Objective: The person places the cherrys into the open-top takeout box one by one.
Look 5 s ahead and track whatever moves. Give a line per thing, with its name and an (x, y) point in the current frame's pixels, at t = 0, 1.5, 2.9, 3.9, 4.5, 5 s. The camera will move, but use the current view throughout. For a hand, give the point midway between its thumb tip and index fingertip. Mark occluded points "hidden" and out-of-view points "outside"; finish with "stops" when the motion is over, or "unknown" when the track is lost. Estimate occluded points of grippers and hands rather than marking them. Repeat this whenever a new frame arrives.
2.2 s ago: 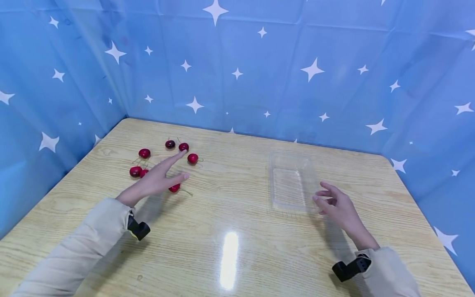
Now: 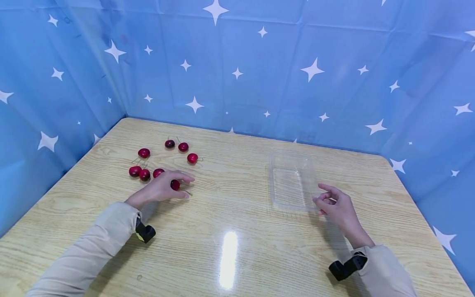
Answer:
red cherry: (174, 185) (175, 188) (174, 182) (177, 189) (181, 189) (198, 185)
left hand: (197, 188) (195, 200) (195, 185) (195, 176) (197, 175) (204, 173)

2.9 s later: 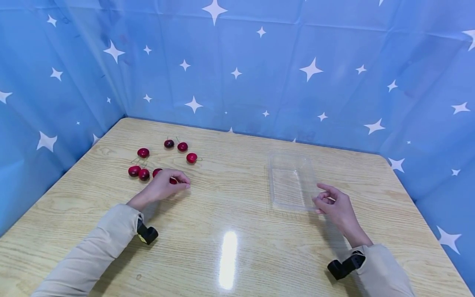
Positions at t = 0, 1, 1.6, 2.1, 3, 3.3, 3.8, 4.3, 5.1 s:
red cherry: (173, 181) (176, 189) (180, 189) (197, 185) (221, 182) (229, 190) (245, 180) (266, 166) (284, 164)
left hand: (195, 185) (195, 176) (196, 175) (203, 172) (222, 172) (233, 179) (253, 169) (275, 151) (297, 149)

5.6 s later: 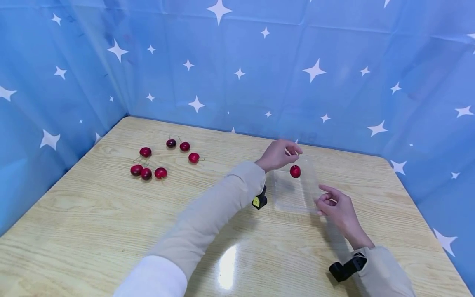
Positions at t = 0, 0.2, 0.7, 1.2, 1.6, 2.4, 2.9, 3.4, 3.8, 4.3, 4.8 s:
red cherry: (295, 172) (291, 171) (294, 181) (299, 189) (298, 188) (296, 183) stops
left hand: (306, 156) (303, 158) (307, 168) (306, 172) (306, 172) (286, 168) (267, 182) (236, 181) (219, 165) (211, 158) (214, 159)

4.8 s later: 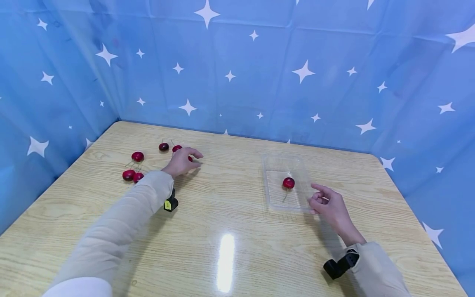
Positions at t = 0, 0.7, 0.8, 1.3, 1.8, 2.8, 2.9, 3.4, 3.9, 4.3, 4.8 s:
red cherry: (190, 159) (189, 159) (189, 159) (191, 167) (189, 167) (193, 169) (195, 169) (202, 170) (212, 173) (224, 172) (241, 185)
left hand: (207, 161) (207, 160) (207, 160) (207, 160) (205, 157) (207, 160) (207, 161) (209, 160) (219, 163) (231, 161) (252, 175)

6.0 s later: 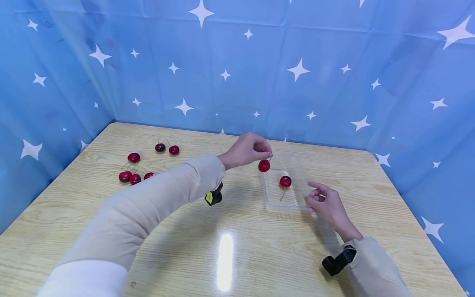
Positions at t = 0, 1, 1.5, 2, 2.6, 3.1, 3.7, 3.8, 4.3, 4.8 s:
red cherry: (264, 166) (279, 164) (282, 166) (283, 171) stops
left hand: (278, 156) (292, 155) (294, 157) (294, 162) (292, 164) (290, 161) (283, 155) (278, 154) (250, 155) (221, 164)

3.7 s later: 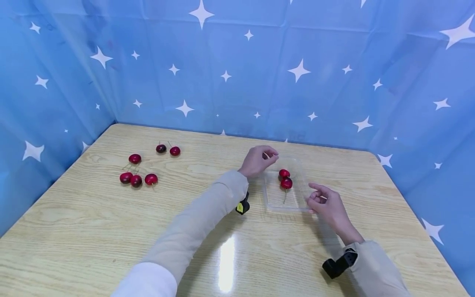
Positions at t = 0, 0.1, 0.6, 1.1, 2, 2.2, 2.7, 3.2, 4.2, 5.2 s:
red cherry: (151, 179) (151, 179) (151, 179) (151, 179) (151, 179) (151, 179) (151, 179) (151, 179) (151, 181) (163, 191)
left hand: (284, 156) (279, 155) (250, 157) (221, 165) (176, 175) (170, 178) (161, 187) (158, 190) (159, 192) (163, 181)

